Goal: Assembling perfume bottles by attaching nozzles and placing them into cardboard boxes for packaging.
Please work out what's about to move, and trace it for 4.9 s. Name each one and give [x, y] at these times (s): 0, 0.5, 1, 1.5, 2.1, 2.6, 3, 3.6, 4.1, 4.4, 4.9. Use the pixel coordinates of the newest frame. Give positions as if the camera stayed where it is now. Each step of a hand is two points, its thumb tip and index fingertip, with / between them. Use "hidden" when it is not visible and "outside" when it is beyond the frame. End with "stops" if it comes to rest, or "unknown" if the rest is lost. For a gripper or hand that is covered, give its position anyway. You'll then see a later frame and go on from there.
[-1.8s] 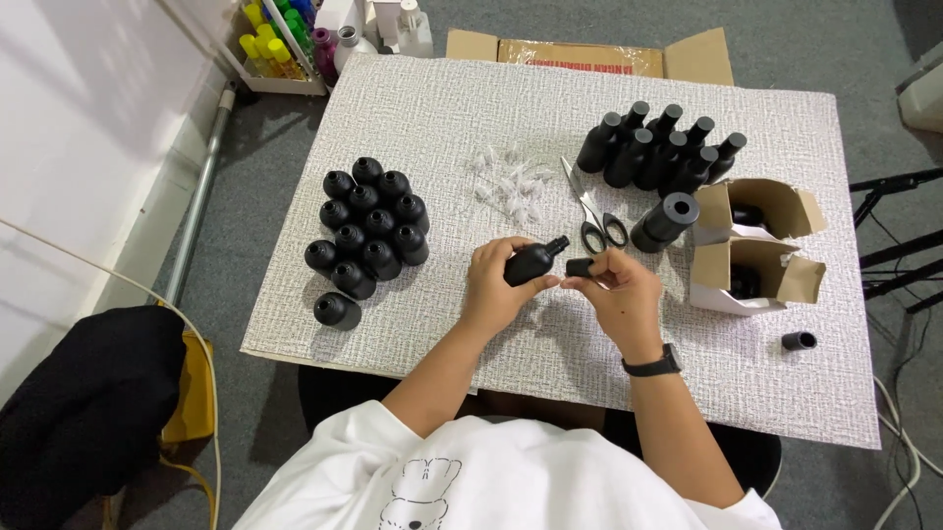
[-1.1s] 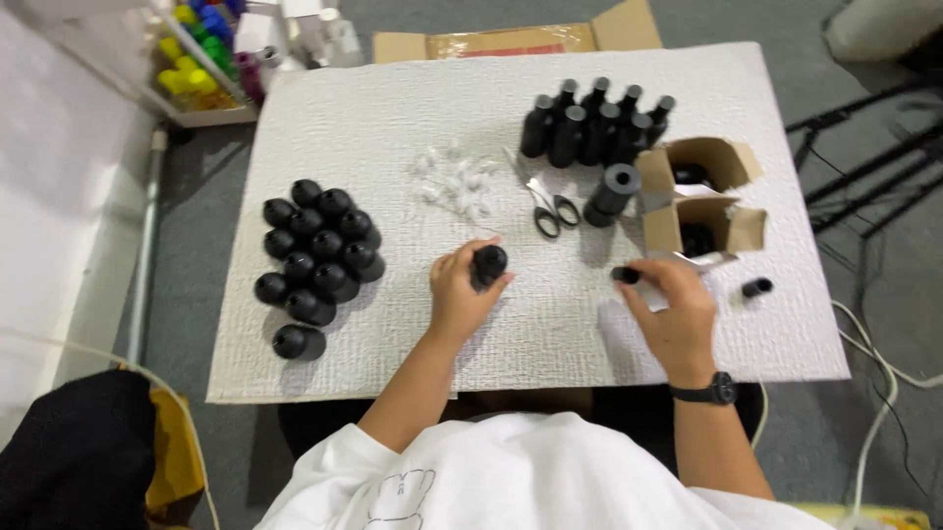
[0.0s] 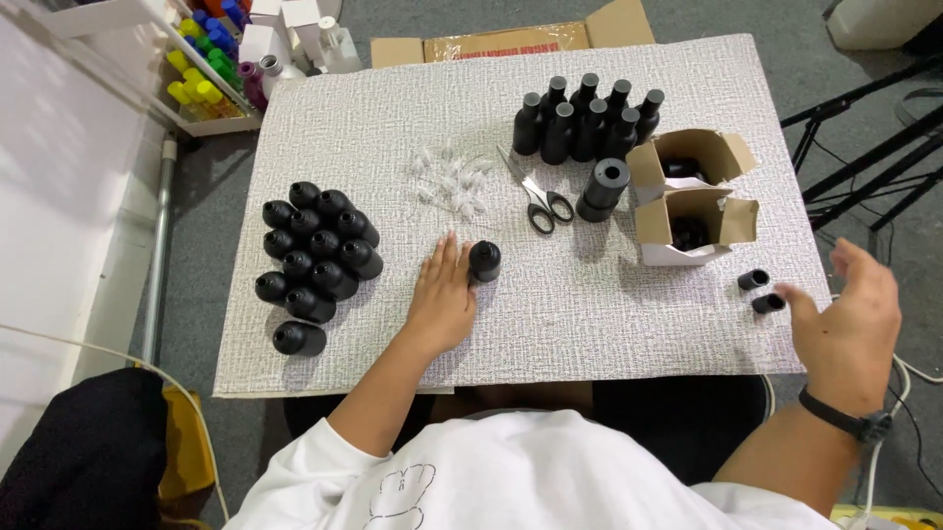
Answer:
black perfume bottle: [485, 261] [485, 261] [485, 261] [485, 261] [485, 261] [485, 261] [485, 261] [485, 261] [485, 261] [487, 260] [475, 207]
black bottle cap: hidden hidden hidden hidden hidden hidden hidden hidden [668, 153] [570, 191] [518, 163]
left hand: [471, 287]/[465, 240] [471, 279]/[452, 237] [451, 263]/[459, 245] [446, 258]/[454, 253] [470, 285]/[457, 241] [431, 304]/[435, 299] [470, 427]/[498, 406] [497, 404]/[522, 370] [458, 283]/[438, 249] [512, 274]/[488, 247] [476, 198]/[482, 189]
right hand: [784, 292]/[846, 247] [701, 176]/[688, 156] [685, 174]/[676, 169] [681, 175]/[671, 166] [679, 178]/[670, 166] [681, 177]/[673, 167] [681, 175]/[672, 166] [684, 168]/[670, 159] [680, 132]/[679, 139] [583, 167]/[579, 174] [517, 166]/[530, 150]

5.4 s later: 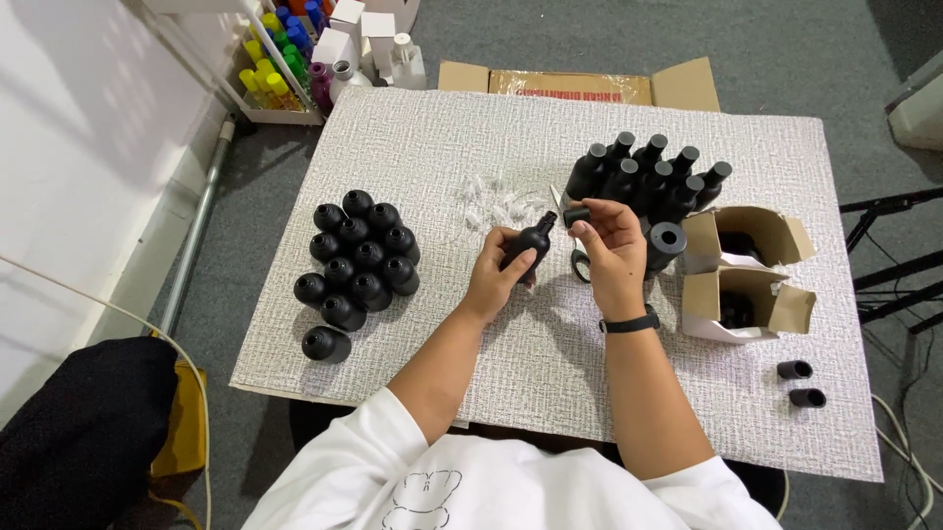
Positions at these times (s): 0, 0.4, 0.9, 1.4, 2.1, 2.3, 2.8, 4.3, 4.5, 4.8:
black perfume bottle: [529, 247] [527, 251] [524, 259] [521, 262] [522, 259] [525, 264] [529, 274] [538, 232] [541, 239] [532, 244]
black bottle cap: [576, 216] [563, 223] [556, 234] [550, 236] [550, 234] [560, 245] hidden [548, 203] [542, 202] [501, 226]
left hand: [531, 250]/[523, 240] [527, 247]/[528, 247] [516, 245]/[524, 254] [516, 245]/[524, 259] [512, 236]/[527, 251] [516, 240]/[535, 258] [525, 250]/[532, 271] [523, 242]/[523, 225] [504, 231]/[517, 223] [488, 225]/[500, 217]
right hand: [577, 221]/[588, 203] [572, 226]/[575, 206] [559, 239]/[562, 221] [549, 242]/[555, 225] [547, 242]/[556, 226] [570, 223]/[562, 234] [557, 236]/[562, 269] [526, 255]/[539, 226] [532, 259]/[545, 223] [525, 263]/[531, 230]

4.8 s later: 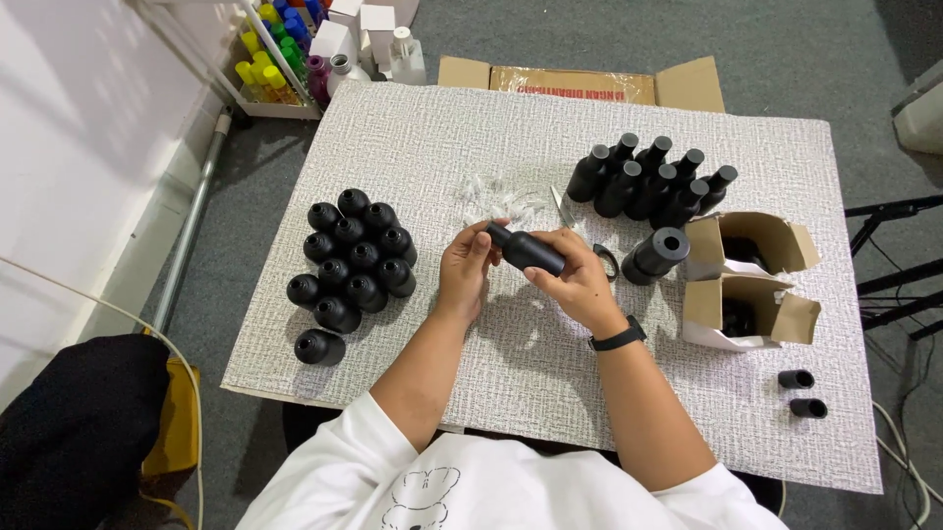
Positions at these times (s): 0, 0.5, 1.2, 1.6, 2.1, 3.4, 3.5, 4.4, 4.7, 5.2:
black perfume bottle: [530, 253] [534, 254] [547, 232] [542, 234] [541, 235] [539, 229] [537, 229] stops
left hand: [484, 233]/[497, 225] [494, 234]/[503, 226] [503, 239]/[504, 211] [503, 241]/[502, 224] [506, 241]/[504, 221] [508, 244]/[502, 229] [504, 240]/[501, 223] [504, 238]/[506, 218] [503, 238]/[502, 226] [495, 233]/[498, 224]
right hand: [523, 274]/[529, 240] [528, 271]/[534, 243] [564, 238]/[573, 209] [552, 249]/[571, 212] [559, 242]/[566, 209] [561, 240]/[568, 204] [558, 243]/[567, 204] [551, 245]/[567, 207] [551, 244]/[567, 208] [560, 239]/[563, 216]

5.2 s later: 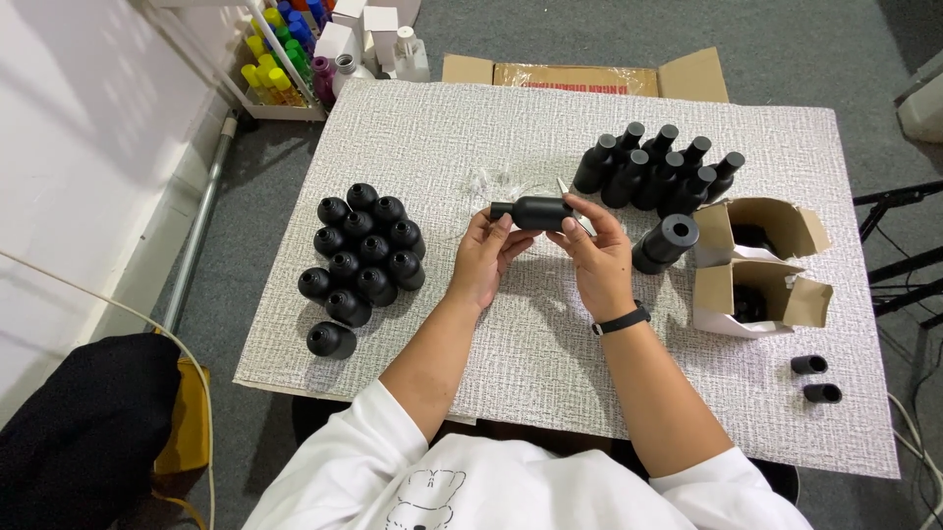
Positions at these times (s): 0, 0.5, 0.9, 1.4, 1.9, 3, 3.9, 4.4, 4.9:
black perfume bottle: [539, 213] [543, 213] [536, 214] [532, 216] [529, 218] [529, 229] [533, 254] stops
black bottle cap: [501, 212] [503, 208] [498, 207] [494, 205] [508, 186] [536, 189] [547, 218] stops
left hand: [504, 218]/[507, 209] [502, 217]/[507, 198] [499, 216]/[505, 194] [495, 217]/[497, 216] [509, 220]/[513, 207] [515, 227]/[529, 220] [531, 238]/[542, 241] [510, 219]/[544, 238] [530, 238]/[539, 236]
right hand: [569, 221]/[572, 199] [572, 219]/[577, 195] [562, 226]/[571, 196] [567, 228]/[569, 199] [540, 244]/[551, 206] [524, 258]/[549, 200] [513, 280]/[554, 201] [513, 280]/[553, 190] [517, 274]/[555, 188]

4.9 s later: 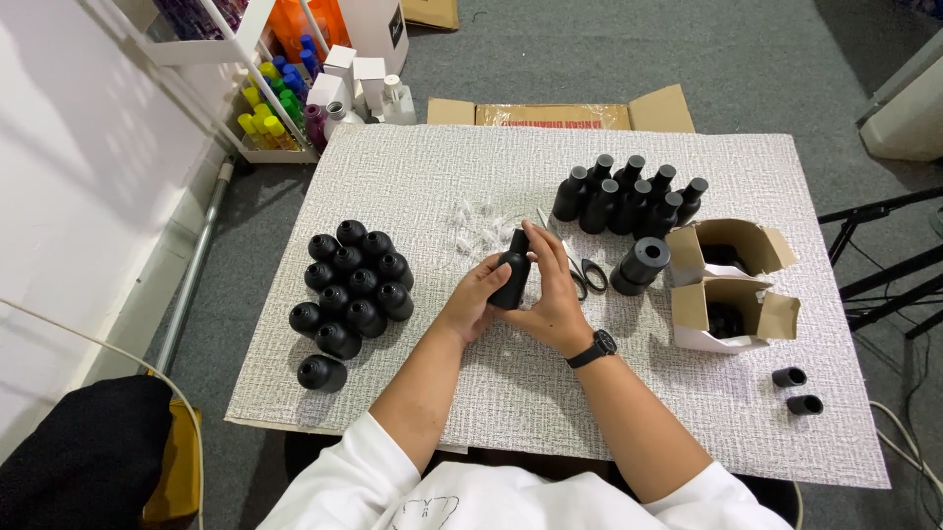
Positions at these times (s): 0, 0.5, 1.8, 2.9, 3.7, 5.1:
black bottle cap: [520, 240] [519, 241] [517, 242] [517, 245] [524, 238] [546, 265]
left hand: [507, 265]/[516, 263] [492, 252]/[520, 263] [490, 256]/[513, 266] [494, 254]/[511, 261] [496, 255]/[514, 269] [506, 263]/[522, 284]
right hand: [495, 301]/[525, 218] [494, 305]/[531, 220] [491, 307]/[528, 222] [488, 311]/[529, 225] [487, 306]/[526, 220] [524, 262]/[536, 276]

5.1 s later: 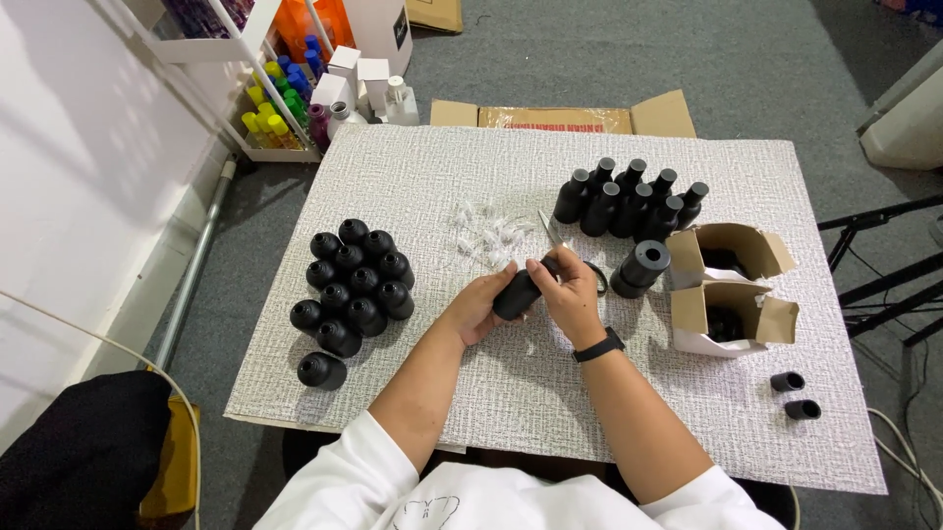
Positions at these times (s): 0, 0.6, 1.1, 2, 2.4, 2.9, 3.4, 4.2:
left hand: [510, 264]/[525, 285] [520, 269]/[530, 286] [528, 288]/[528, 285] [524, 288]/[532, 309] [505, 262]/[524, 297] [534, 312]/[529, 306] [512, 266]/[529, 305] [510, 274]/[533, 290]
right hand: [528, 263]/[539, 276] [532, 251]/[546, 286] [542, 247]/[542, 277] [543, 252]/[546, 284] [530, 257]/[538, 269] [543, 256]/[547, 276] [544, 253]/[547, 274] [539, 250]/[535, 248]

